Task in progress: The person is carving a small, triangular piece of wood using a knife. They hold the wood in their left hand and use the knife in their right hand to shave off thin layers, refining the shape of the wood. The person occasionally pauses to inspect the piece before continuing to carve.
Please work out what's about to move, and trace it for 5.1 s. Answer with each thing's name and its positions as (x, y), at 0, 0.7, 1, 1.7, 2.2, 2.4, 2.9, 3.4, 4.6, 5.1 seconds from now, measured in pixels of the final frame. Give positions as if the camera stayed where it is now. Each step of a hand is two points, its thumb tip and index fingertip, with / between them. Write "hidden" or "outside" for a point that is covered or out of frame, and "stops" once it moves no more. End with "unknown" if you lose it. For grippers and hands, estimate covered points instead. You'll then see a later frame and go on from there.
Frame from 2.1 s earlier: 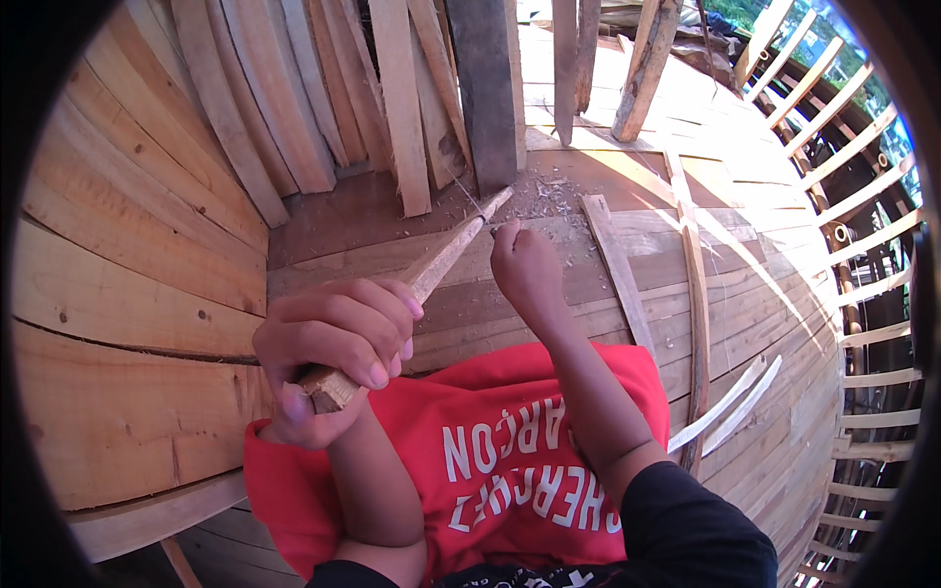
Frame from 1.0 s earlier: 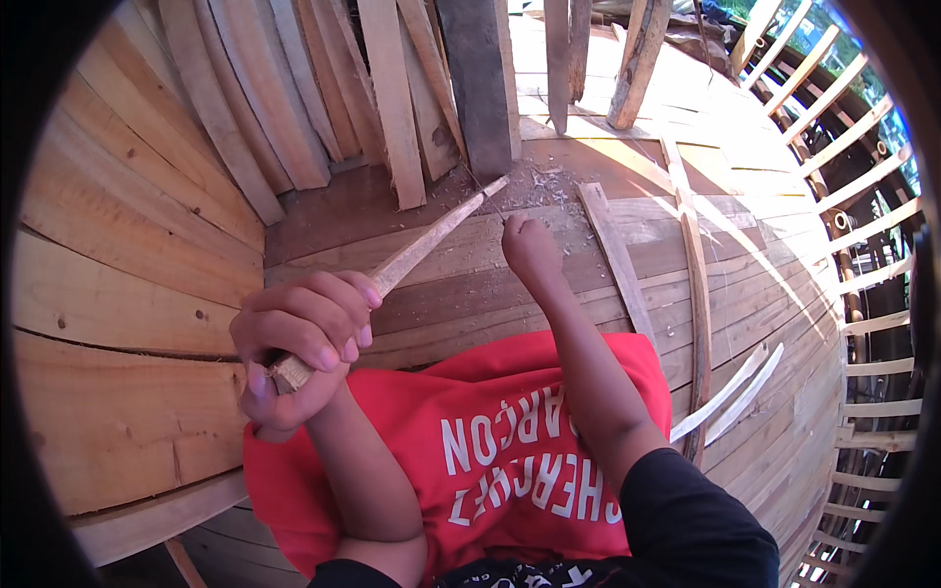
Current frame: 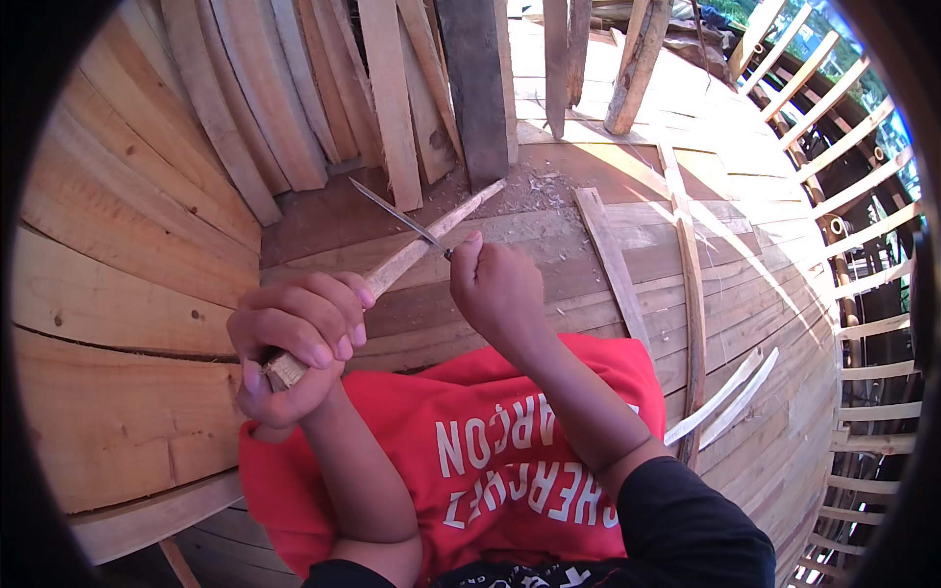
triangular wooden wedge: (393, 269) (416, 264) (415, 263) (411, 263) (417, 264) (417, 266) (410, 264) (421, 265) (431, 264) (435, 261)
knife: (444, 250) (494, 221) (489, 219) (494, 210) (494, 211) (494, 213) (470, 208) (468, 217) stops
left hand: (250, 379)/(323, 360) (267, 381)/(346, 359) (283, 385)/(345, 371) (267, 382)/(356, 363) (281, 391)/(366, 363) (297, 391)/(358, 370) (266, 383)/(348, 363) (282, 389)/(339, 372) (274, 392)/(340, 361) (293, 389)/(344, 362)
right hand: (470, 236)/(475, 281) (515, 214)/(514, 252) (508, 208)/(505, 237) (497, 210)/(498, 234) (494, 209)/(494, 237) (497, 203)/(494, 234) (480, 201)/(489, 245) (481, 203)/(493, 249) (477, 204)/(484, 258) (475, 202)/(479, 262)

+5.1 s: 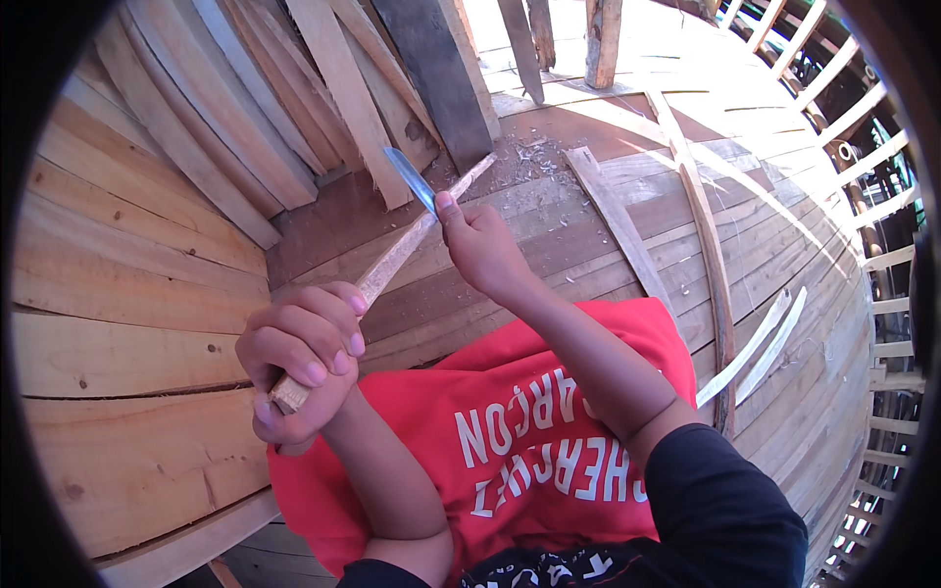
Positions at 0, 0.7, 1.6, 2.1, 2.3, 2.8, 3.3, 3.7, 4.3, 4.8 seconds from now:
triangular wooden wedge: (385, 266) (387, 265) (375, 265) (370, 267) (371, 269) (381, 286) (322, 295) (186, 470) (182, 442) (161, 378)
knife: (438, 212) (452, 210) (445, 212) (455, 218) (457, 219) (440, 204) (568, 187) (500, 261) (452, 296) (473, 287)
left hand: (270, 411)/(317, 379) (267, 410)/(312, 381) (252, 410)/(303, 370) (246, 419)/(298, 376) (254, 417)/(298, 382) (265, 432)/(328, 379) (226, 361)/(256, 320) (171, 567)/(151, 519) (141, 476)/(150, 412) (88, 390)/(119, 325)
right hand: (447, 191)/(466, 249) (452, 193)/(469, 252) (451, 203)/(457, 253) (450, 204)/(454, 251) (449, 206)/(455, 254) (436, 206)/(452, 249) (566, 196)/(568, 193) (517, 271)/(510, 259) (488, 303)/(458, 295) (511, 287)/(476, 283)

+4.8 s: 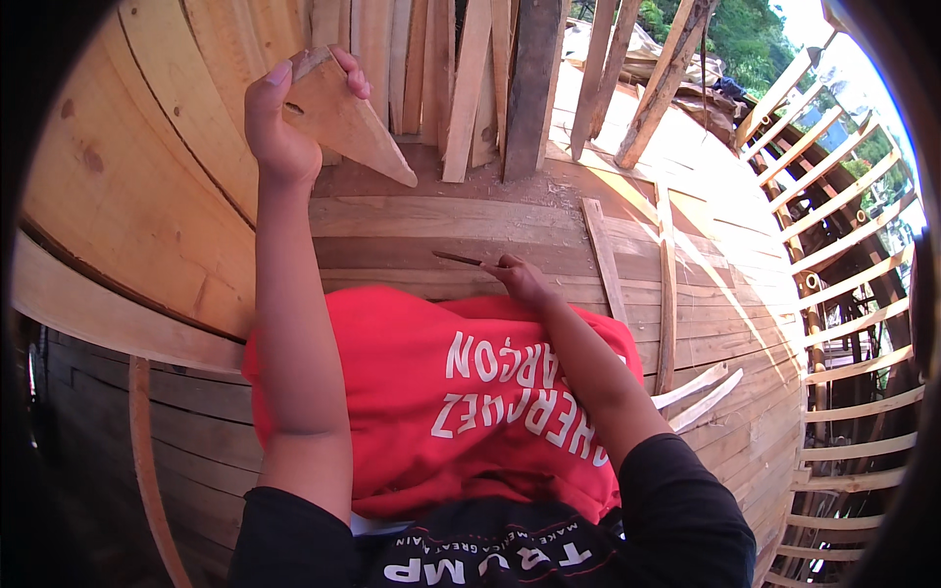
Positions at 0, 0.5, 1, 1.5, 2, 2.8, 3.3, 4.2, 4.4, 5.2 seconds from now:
triangular wooden wedge: (346, 121) (303, 167) (325, 163) (315, 165) (314, 161) (319, 158) (318, 161) (338, 160) (338, 159) (326, 159)
knife: (482, 265) (520, 279) (553, 252) (463, 268) (447, 265) (507, 262) (598, 267) (563, 282) (586, 242) (566, 255)
left hand: (273, 72)/(344, 68) (202, 162)/(261, 134) (238, 148)/(310, 131) (220, 159)/(287, 135) (223, 149)/(294, 128) (235, 147)/(314, 128) (221, 147)/(303, 129) (239, 153)/(316, 131) (238, 144)/(320, 129) (232, 147)/(316, 126)
right hand: (512, 276)/(487, 261) (539, 280)/(531, 268) (559, 264)/(562, 256) (489, 276)/(477, 261) (484, 293)/(457, 262) (546, 276)/(515, 255) (605, 267)/(609, 266) (581, 275)/(580, 269) (587, 259)/(590, 254) (574, 288)/(555, 256)

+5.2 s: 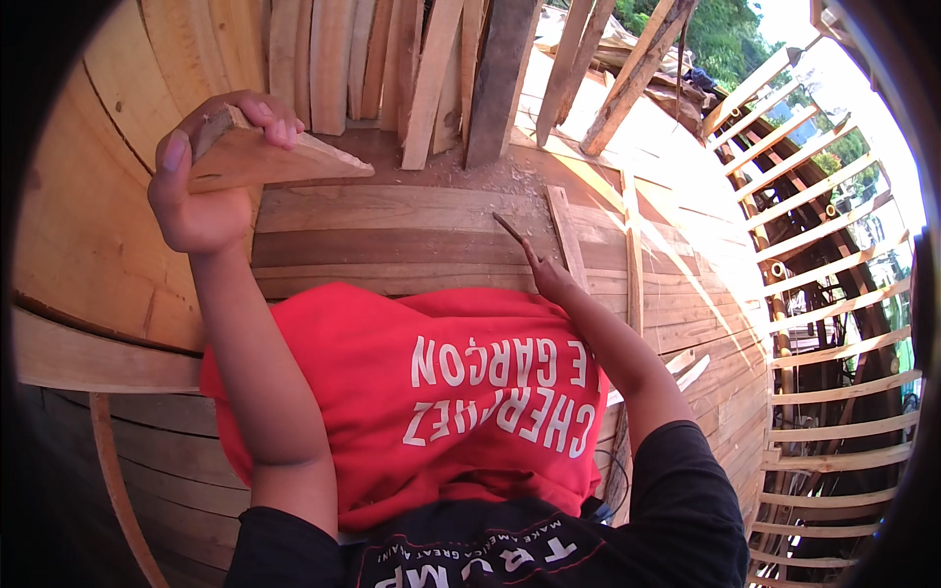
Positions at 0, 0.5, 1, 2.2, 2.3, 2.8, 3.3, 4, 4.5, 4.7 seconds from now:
triangular wooden wedge: (263, 160) (249, 164) (250, 163) (242, 156) (237, 154) (228, 149) (237, 134) (235, 145) (242, 155) (248, 151)
knife: (523, 243) (493, 250) (473, 254) (456, 213) (443, 203) (441, 205) (450, 184) (466, 207) (477, 231) (519, 233)
left hand: (158, 154)/(252, 121) (157, 153)/(241, 125) (158, 151)/(249, 118) (162, 147)/(249, 122) (158, 149)/(246, 120) (149, 149)/(235, 112) (140, 153)/(242, 108) (163, 135)/(253, 101) (162, 148)/(247, 119) (169, 140)/(255, 111)
right hand: (532, 276)/(512, 244) (531, 277)/(506, 248) (510, 274)/(480, 247) (455, 245)/(447, 213) (450, 238)/(446, 207) (457, 228)/(454, 197) (452, 211)/(457, 187) (490, 245)/(479, 216) (507, 260)/(490, 231) (531, 264)/(516, 233)

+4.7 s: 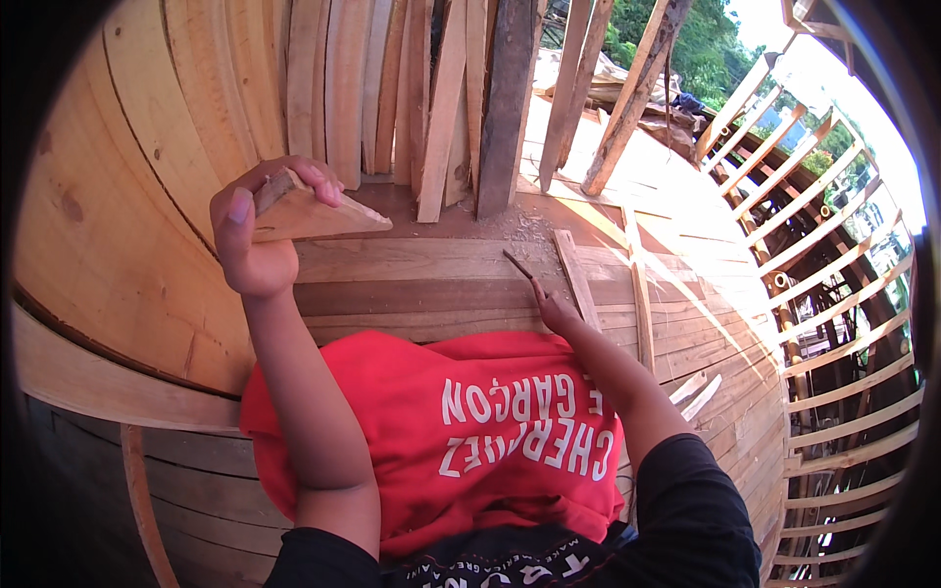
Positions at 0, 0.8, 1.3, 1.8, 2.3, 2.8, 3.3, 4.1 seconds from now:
triangular wooden wedge: (307, 215) (297, 219) (297, 220) (304, 220) (301, 222) (302, 231) (295, 232) (317, 229)
knife: (531, 278) (448, 314) (504, 277) (496, 276) (513, 269) (496, 280) (474, 279) (474, 274)
left hand: (234, 199)/(310, 178) (221, 200)/(297, 180) (213, 201)/(287, 179) (228, 202)/(303, 182) (220, 205)/(288, 182) (214, 216)/(283, 187) (209, 219)/(273, 188) (249, 222)/(294, 204)
right hand: (544, 306)/(529, 278) (483, 330)/(456, 305) (513, 305)/(501, 276) (504, 309)/(491, 278) (514, 303)/(502, 269) (494, 313)/(487, 284) (488, 315)/(475, 282) (484, 306)/(474, 273)

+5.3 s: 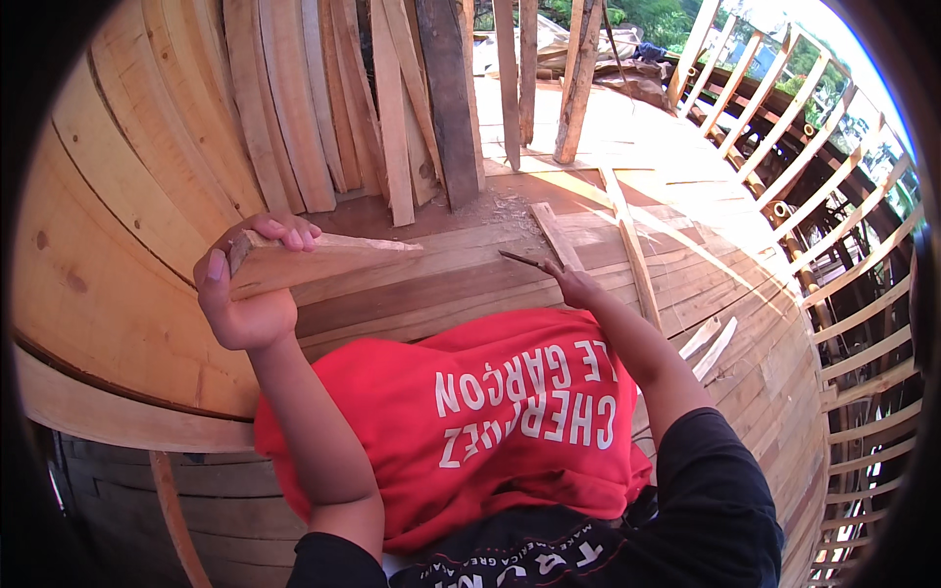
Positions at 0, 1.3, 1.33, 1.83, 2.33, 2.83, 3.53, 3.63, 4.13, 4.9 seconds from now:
triangular wooden wedge: (306, 262) (330, 232) (335, 229) (336, 237) (324, 249) (332, 238) (343, 224) (347, 229) (344, 219) (389, 217)
knife: (540, 265) (510, 277) (510, 277) (510, 277) (510, 277) (510, 277) (510, 277) (510, 277) (510, 277) (525, 255)
left hand: (213, 262)/(273, 233) (181, 262)/(223, 244) (182, 261)/(226, 244) (195, 269)/(219, 267) (186, 283)/(198, 273) (199, 264)/(216, 254) (188, 256)/(230, 253) (189, 259)/(239, 261) (194, 251)/(250, 240) (268, 252)/(336, 232)
right hand: (567, 285)/(551, 262) (527, 257)/(539, 244) (523, 254)/(539, 241) (508, 217)/(519, 204) (500, 222)/(503, 205) (506, 212)/(505, 209) (570, 223)/(569, 219) (574, 104)/(592, 91) (554, 168)/(567, 160) (523, 270)/(524, 268)

